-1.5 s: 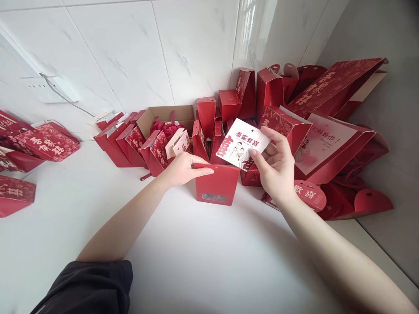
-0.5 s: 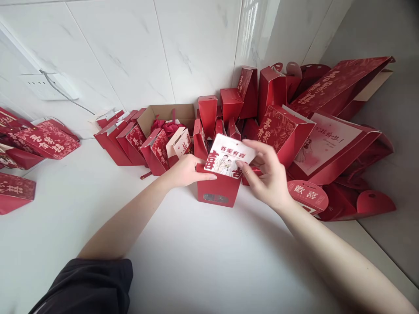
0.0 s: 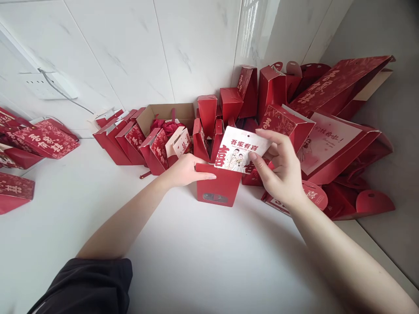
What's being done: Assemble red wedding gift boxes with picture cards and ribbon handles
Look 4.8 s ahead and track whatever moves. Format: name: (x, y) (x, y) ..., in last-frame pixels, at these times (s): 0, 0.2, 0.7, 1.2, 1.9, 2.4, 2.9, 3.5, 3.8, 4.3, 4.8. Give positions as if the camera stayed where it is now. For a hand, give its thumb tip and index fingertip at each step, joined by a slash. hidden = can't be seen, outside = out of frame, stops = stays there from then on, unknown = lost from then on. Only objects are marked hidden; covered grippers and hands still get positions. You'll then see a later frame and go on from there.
white wedding picture card: (241, 150) (233, 158) (218, 180) stops
left hand: (217, 178)/(215, 175) (217, 178)/(216, 174) (203, 193)/(215, 165) (212, 166)/(220, 164) stops
right hand: (254, 156)/(257, 133) (245, 162)/(244, 141) (227, 178)/(221, 164) (227, 179)/(223, 168) stops

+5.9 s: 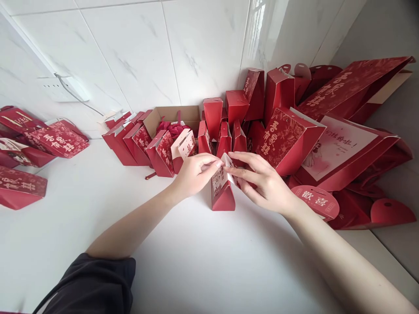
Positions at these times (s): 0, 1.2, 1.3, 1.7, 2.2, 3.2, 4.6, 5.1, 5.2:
left hand: (223, 163)/(225, 168) (226, 173)/(226, 174) (227, 174)/(226, 173) (227, 174)/(228, 173) (227, 177)/(222, 177) (226, 169)/(223, 171) unknown
right hand: (243, 180)/(225, 173) (235, 176)/(229, 169) (235, 175)/(230, 169) (239, 172)/(233, 169) (240, 173)/(231, 173) (234, 173)/(233, 170) stops

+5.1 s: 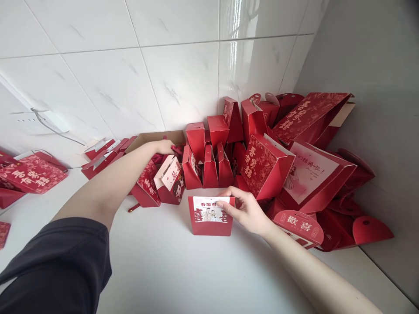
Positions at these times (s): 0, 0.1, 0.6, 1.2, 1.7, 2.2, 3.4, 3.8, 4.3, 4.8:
small red gift box: (211, 216) (211, 216) (211, 218) (211, 218) (211, 218) (211, 218) (211, 218) (213, 219) (206, 208) (202, 204)
white wedding picture card: (211, 209) (210, 210) (211, 210) (211, 211) (211, 211) (211, 211) (211, 210) (213, 209) (206, 197) (204, 194)
red handle strap with flower end: hidden hidden hidden hidden hidden hidden (162, 122) (203, 205) (200, 195) (190, 232)
left hand: (179, 148)/(175, 149) (175, 148)/(171, 149) (166, 148)/(164, 144) (159, 143)/(157, 142) (160, 151)/(163, 153) (159, 149)/(150, 149) (163, 127)/(166, 124) (205, 207)/(210, 206) (199, 194)/(202, 193) (199, 212)/(202, 205)
right hand: (218, 206)/(220, 204) (218, 205)/(219, 204) (219, 205)/(221, 205) (219, 204)/(221, 205) (220, 204)/(221, 204) (219, 204)/(221, 204) (220, 204)/(221, 204) (220, 203)/(221, 202) (222, 207)/(217, 196) (218, 214)/(214, 204)

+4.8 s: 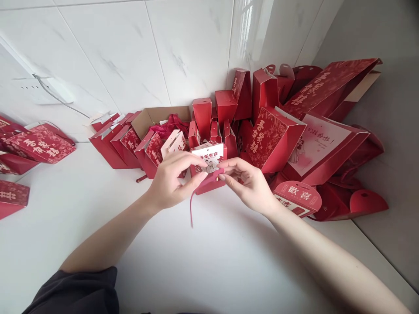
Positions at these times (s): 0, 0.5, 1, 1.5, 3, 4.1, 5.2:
red handle strap with flower end: (194, 190) (184, 207) (189, 196) (208, 189) (206, 208) stops
left hand: (204, 174)/(206, 167) (209, 186)/(209, 196) (206, 186)/(203, 196) (206, 191)/(198, 200) (210, 199)/(207, 203) (211, 191)/(214, 186) (209, 194)/(203, 199)
right hand: (221, 177)/(218, 169) (217, 191)/(208, 186) (217, 190)/(212, 186) (218, 188)/(216, 190) (220, 192)/(221, 193) (220, 189)/(218, 187) (222, 196)/(213, 194)

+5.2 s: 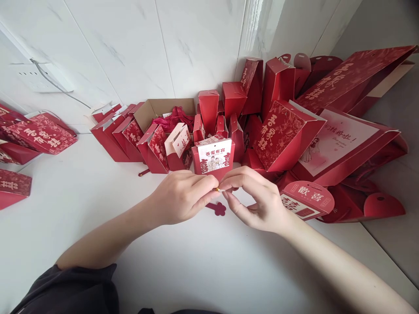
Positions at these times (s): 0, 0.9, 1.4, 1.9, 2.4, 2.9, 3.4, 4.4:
small gold fastener: (217, 189) (216, 203) (216, 206) (220, 193) (219, 193) (225, 199) (222, 192) (222, 198)
left hand: (216, 191)/(209, 196) (215, 206)/(202, 208) (214, 211)/(212, 218) (221, 194)/(217, 211) (218, 200)/(215, 199) (222, 206)/(223, 208) (219, 201)/(219, 204) (220, 199)/(220, 204)
right hand: (230, 195)/(222, 192) (226, 207)/(219, 205) (224, 209)/(220, 208) (227, 198)/(221, 193) (227, 198)/(226, 196) (232, 203)/(228, 203) (232, 198)/(227, 196) (227, 204)/(228, 202)

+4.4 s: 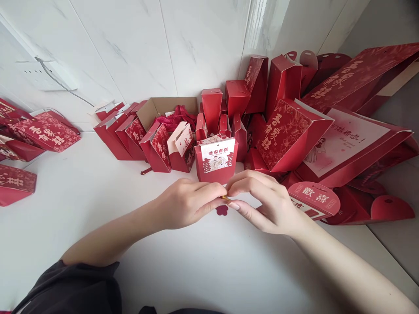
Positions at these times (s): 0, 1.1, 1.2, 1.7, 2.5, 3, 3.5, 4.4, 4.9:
small red gift box: (217, 161) (217, 161) (217, 161) (217, 161) (216, 165) (218, 165) (221, 169) (220, 181) (221, 183)
white wedding picture card: (218, 155) (218, 155) (218, 155) (218, 155) (217, 156) (221, 158) (223, 170) (223, 176) (222, 177)
red handle strap with flower end: (220, 210) (215, 206) (216, 207) (211, 195) (237, 146) (249, 139) (247, 141) (233, 151) (234, 149)
small gold fastener: (225, 198) (236, 179) (234, 173) (237, 173) hidden hidden hidden hidden hidden
left hand: (224, 199)/(223, 204) (219, 211)/(221, 204) (216, 212)/(217, 207) (208, 190)/(215, 197) (203, 158)/(213, 148) (212, 157)/(220, 148) (214, 169)/(221, 159) (216, 173)/(222, 161) (217, 173)/(221, 168)
right hand: (231, 204)/(232, 202) (241, 173)/(243, 174) (239, 172)/(242, 168) (237, 173)/(242, 176) (245, 169)/(245, 169) (252, 156)/(251, 159) (250, 153)/(250, 157) (237, 170)/(238, 171) (239, 163)/(240, 166)

